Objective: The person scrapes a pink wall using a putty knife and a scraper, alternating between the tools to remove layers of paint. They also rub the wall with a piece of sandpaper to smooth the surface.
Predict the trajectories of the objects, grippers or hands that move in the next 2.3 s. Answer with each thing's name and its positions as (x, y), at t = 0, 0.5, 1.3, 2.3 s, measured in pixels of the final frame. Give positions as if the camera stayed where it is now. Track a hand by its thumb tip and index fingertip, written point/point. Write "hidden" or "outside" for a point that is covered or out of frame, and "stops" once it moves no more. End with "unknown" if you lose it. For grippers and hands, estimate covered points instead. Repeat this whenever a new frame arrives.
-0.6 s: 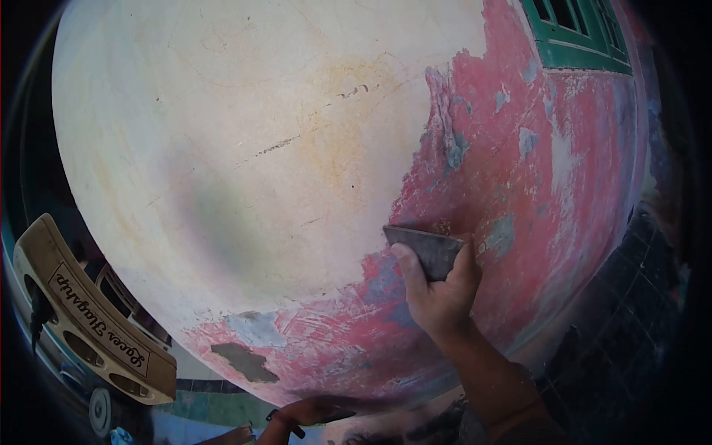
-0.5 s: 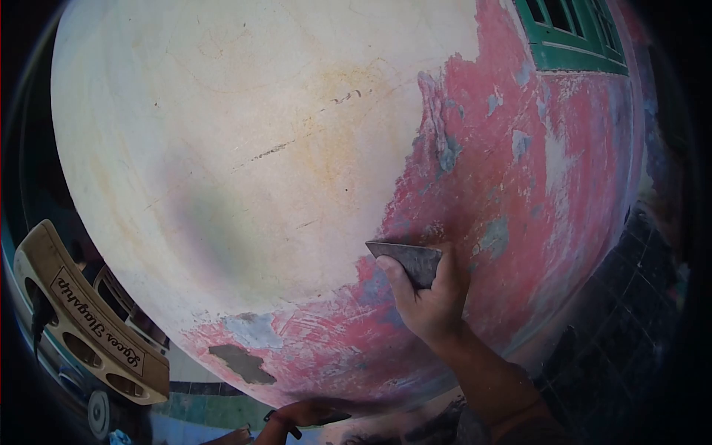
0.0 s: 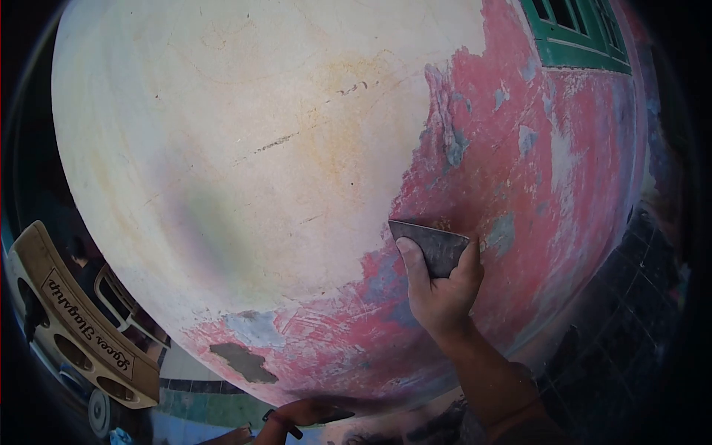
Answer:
dark metal scraper blade: (433, 246) (432, 247) (439, 244) (423, 257)
right hand: (404, 247)/(429, 238) (407, 245)/(439, 224) (409, 245)/(436, 239) (400, 252)/(422, 248)

